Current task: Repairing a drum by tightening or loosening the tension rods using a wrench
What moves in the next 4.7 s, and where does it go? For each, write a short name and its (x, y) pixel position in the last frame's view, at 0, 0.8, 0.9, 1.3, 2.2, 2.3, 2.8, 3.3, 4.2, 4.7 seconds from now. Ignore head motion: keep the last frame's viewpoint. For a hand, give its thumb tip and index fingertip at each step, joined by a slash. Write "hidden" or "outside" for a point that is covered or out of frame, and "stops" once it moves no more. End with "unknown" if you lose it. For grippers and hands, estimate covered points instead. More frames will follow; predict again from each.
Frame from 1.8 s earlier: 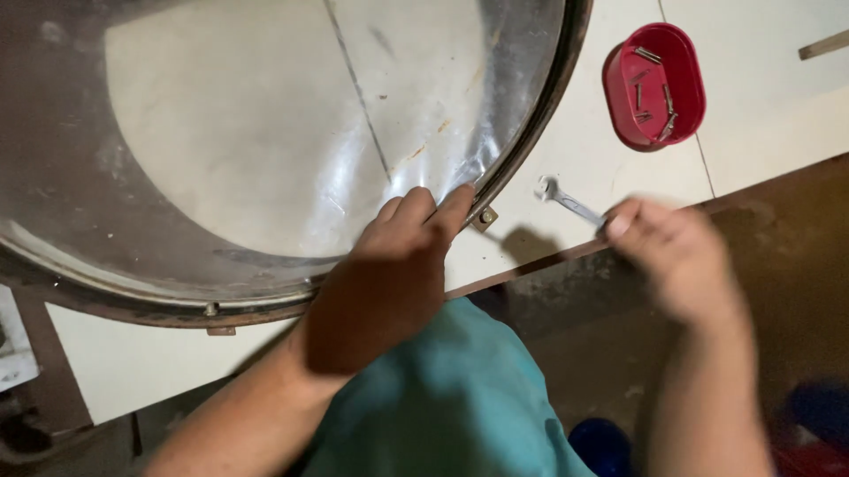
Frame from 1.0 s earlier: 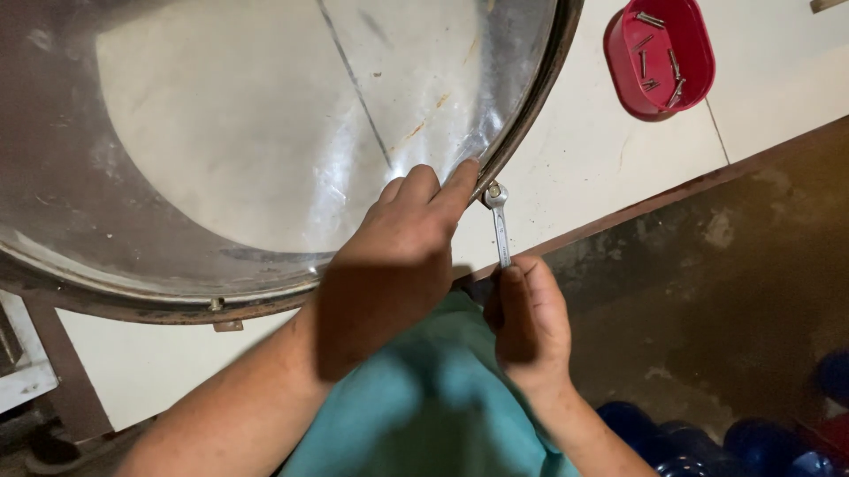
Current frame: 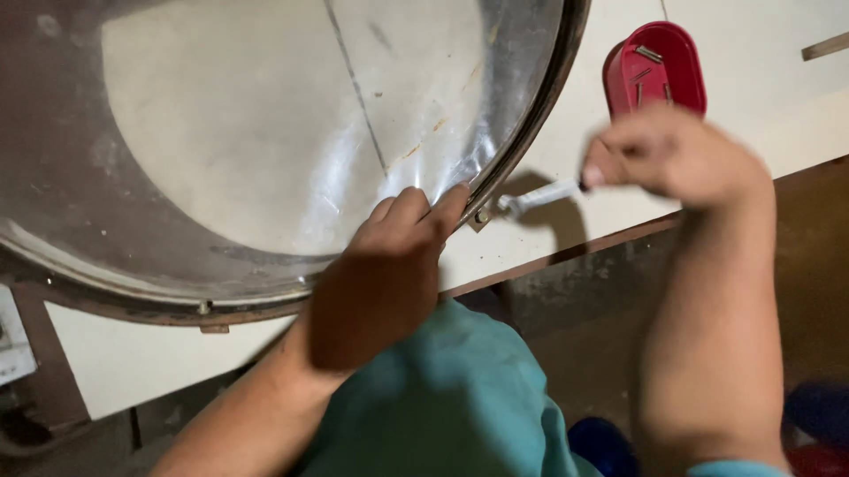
small silver wrench: (547, 195) (491, 259) (491, 253) (489, 252) (486, 258) (486, 259) (487, 257) (484, 255) (530, 226) (560, 201)
left hand: (404, 243)/(462, 188) (486, 300)/(466, 182) (485, 295)/(468, 184) (402, 257)/(465, 184) (401, 252)/(465, 188) (406, 249)/(466, 189) (402, 251)/(466, 187) (408, 250)/(464, 185) stops
right hand: (587, 178)/(591, 195) (501, 295)/(488, 312) (501, 290)/(487, 309) (499, 294)/(482, 298) (494, 300)/(480, 314) (494, 299)/(478, 311) (491, 297)/(478, 302) (487, 294)/(473, 300) (570, 236)/(568, 243) (604, 209)/(604, 216)

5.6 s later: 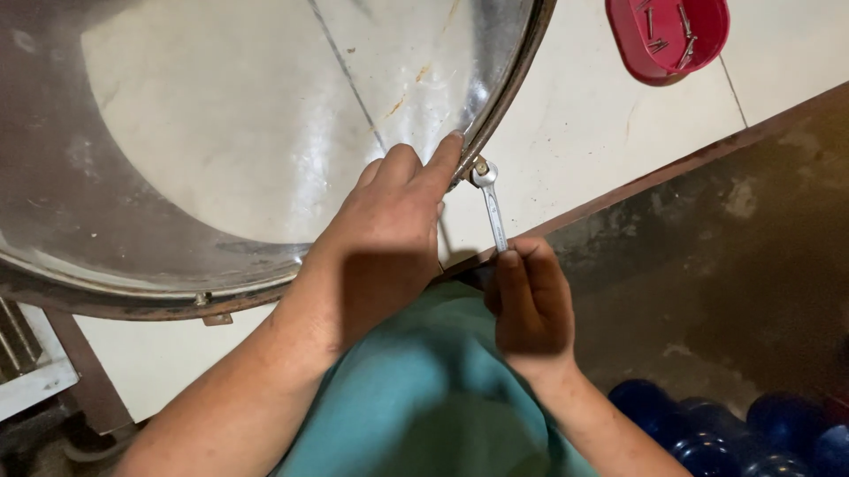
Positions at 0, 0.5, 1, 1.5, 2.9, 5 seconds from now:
small silver wrench: (495, 213) (502, 224) (493, 212) (526, 160) (554, 122) (544, 112)
left hand: (430, 210)/(455, 139) (395, 217)/(453, 134) (402, 213)/(453, 134) (402, 214)/(451, 136) (431, 211)/(441, 174) unknown
right hand: (512, 256)/(500, 261) (519, 262)/(509, 284) (507, 252)/(495, 272) (565, 140)/(570, 164) (563, 140)/(560, 153) (469, 171)/(483, 165)

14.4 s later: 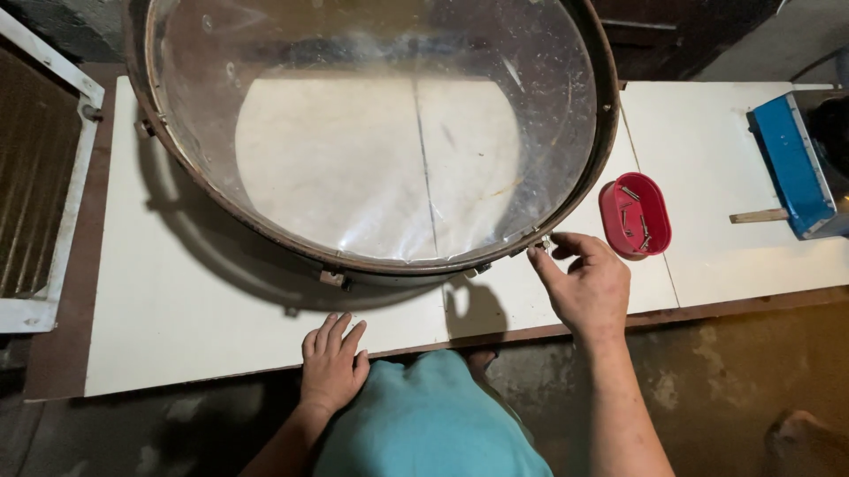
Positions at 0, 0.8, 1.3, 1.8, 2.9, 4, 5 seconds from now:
metal tension rod: (543, 244) (543, 240) (544, 243) (541, 241) (543, 241) (543, 240) (583, 260)
right hand: (535, 251)/(553, 239) (537, 243)/(550, 244) (534, 250)/(552, 239) (542, 244)/(548, 242) (550, 250)/(544, 241) (548, 249)/(544, 239) (604, 266)/(612, 269)

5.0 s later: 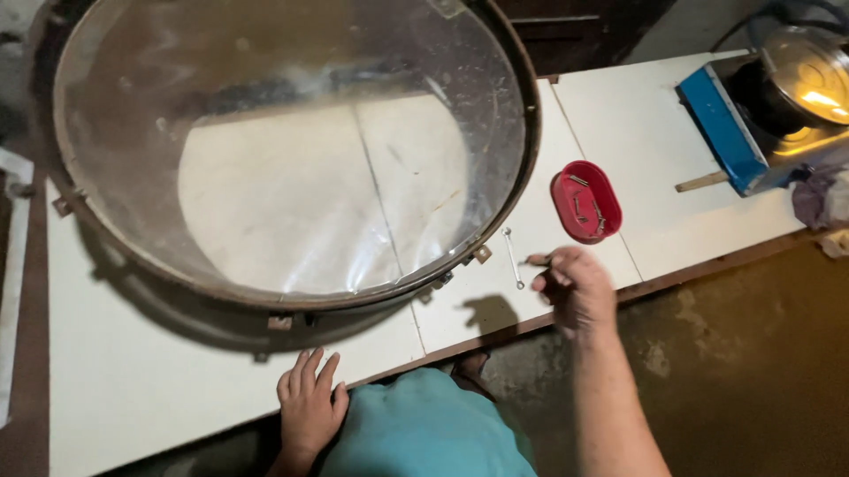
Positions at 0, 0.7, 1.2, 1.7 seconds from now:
metal tension rod: (533, 261) (589, 212) hidden hidden
left hand: (342, 384)/(335, 356) (340, 381)/(332, 351) (367, 373)/(339, 356) (382, 277)/(351, 298)
right hand: (553, 263)/(561, 265) (604, 208)/(599, 210) (544, 275)/(537, 276) (544, 140)/(524, 134)

